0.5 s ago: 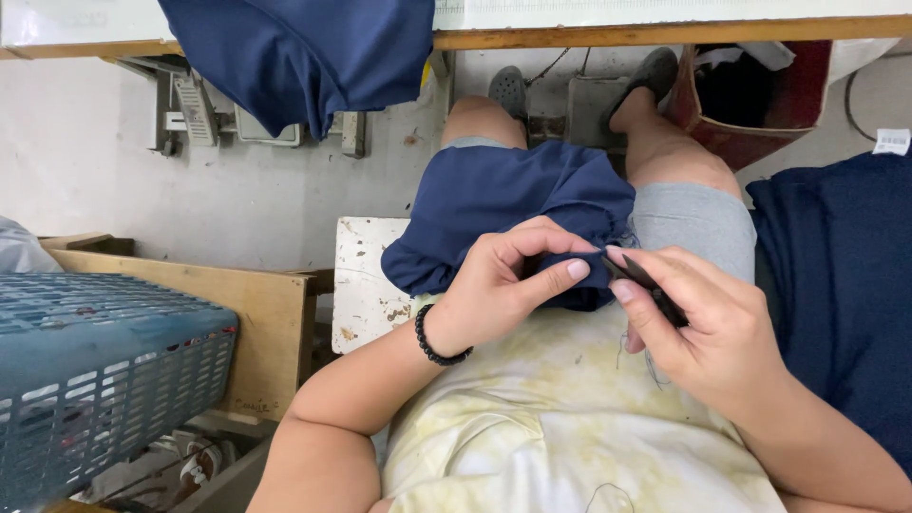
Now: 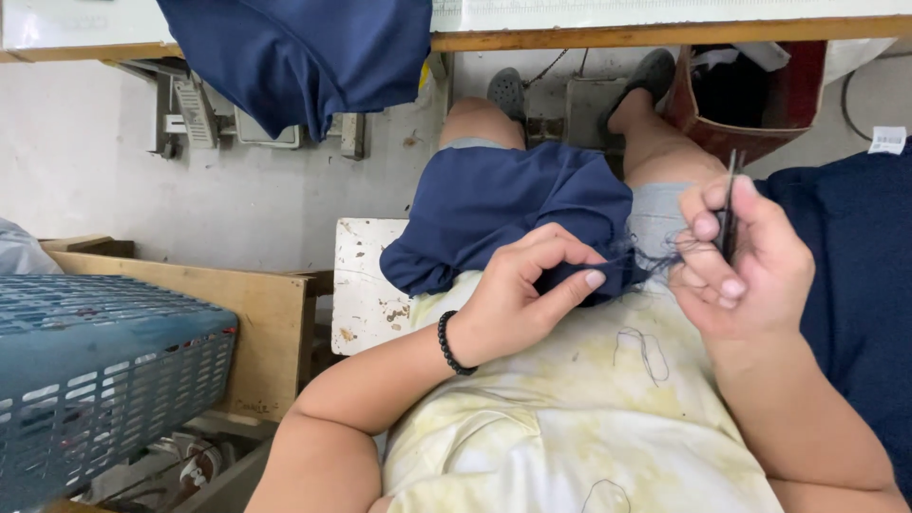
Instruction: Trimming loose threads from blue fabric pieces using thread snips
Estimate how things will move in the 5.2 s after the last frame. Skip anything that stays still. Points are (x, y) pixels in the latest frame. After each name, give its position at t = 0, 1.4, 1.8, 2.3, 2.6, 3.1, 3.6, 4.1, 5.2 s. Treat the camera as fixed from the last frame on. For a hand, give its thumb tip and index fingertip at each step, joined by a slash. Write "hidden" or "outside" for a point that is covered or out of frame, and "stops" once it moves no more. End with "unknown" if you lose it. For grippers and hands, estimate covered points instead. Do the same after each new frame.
black thread snips: (728, 214) (712, 208) (891, 164) (653, 234) (879, 159) (615, 233) (654, 215) (691, 212) (703, 224)
left hand: (597, 274)/(601, 265) (584, 292)/(594, 250) (547, 269)/(543, 247) (575, 275)/(544, 211) (563, 272)/(538, 204) (523, 176)/(520, 159) (587, 250)/(597, 221) (569, 229)/(574, 217) (583, 228)/(593, 218)
right hand: (729, 196)/(704, 210) (671, 225)/(675, 226) (845, 172)/(871, 196) (596, 237)/(605, 250) outside (573, 240)/(577, 229) (616, 220)/(602, 210) (620, 245)/(659, 233) (632, 215)/(677, 215)

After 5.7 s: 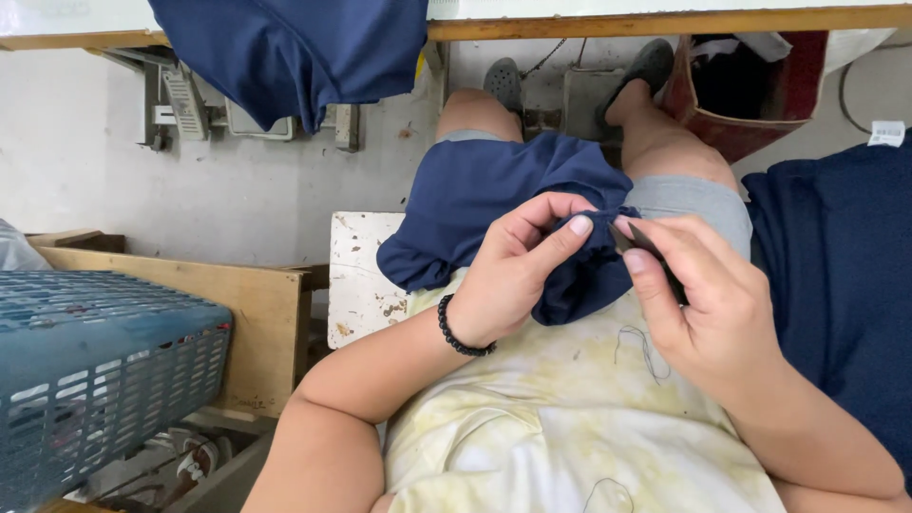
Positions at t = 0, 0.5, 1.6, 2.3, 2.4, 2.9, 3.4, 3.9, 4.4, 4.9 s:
black thread snips: (651, 259) (651, 260) (654, 216) (635, 217) (629, 216) (635, 218) (635, 222) (626, 263) stops
left hand: (583, 223)/(594, 215) (583, 228)/(591, 220) (577, 212)/(581, 200) (543, 186)/(548, 179) (543, 186)/(553, 174) (567, 224)/(570, 214) (561, 220)/(570, 218) (566, 228)/(569, 222) (573, 233)/(571, 232) (578, 251)/(568, 245)
right hand: (635, 254)/(627, 223) (630, 253)/(624, 225) (612, 240)/(609, 220) (583, 217)/(594, 203) (592, 199)/(596, 205) (584, 244)/(591, 199) (589, 227)/(597, 218) (608, 254)/(600, 222) (609, 250)/(601, 224) (606, 249)/(599, 245)

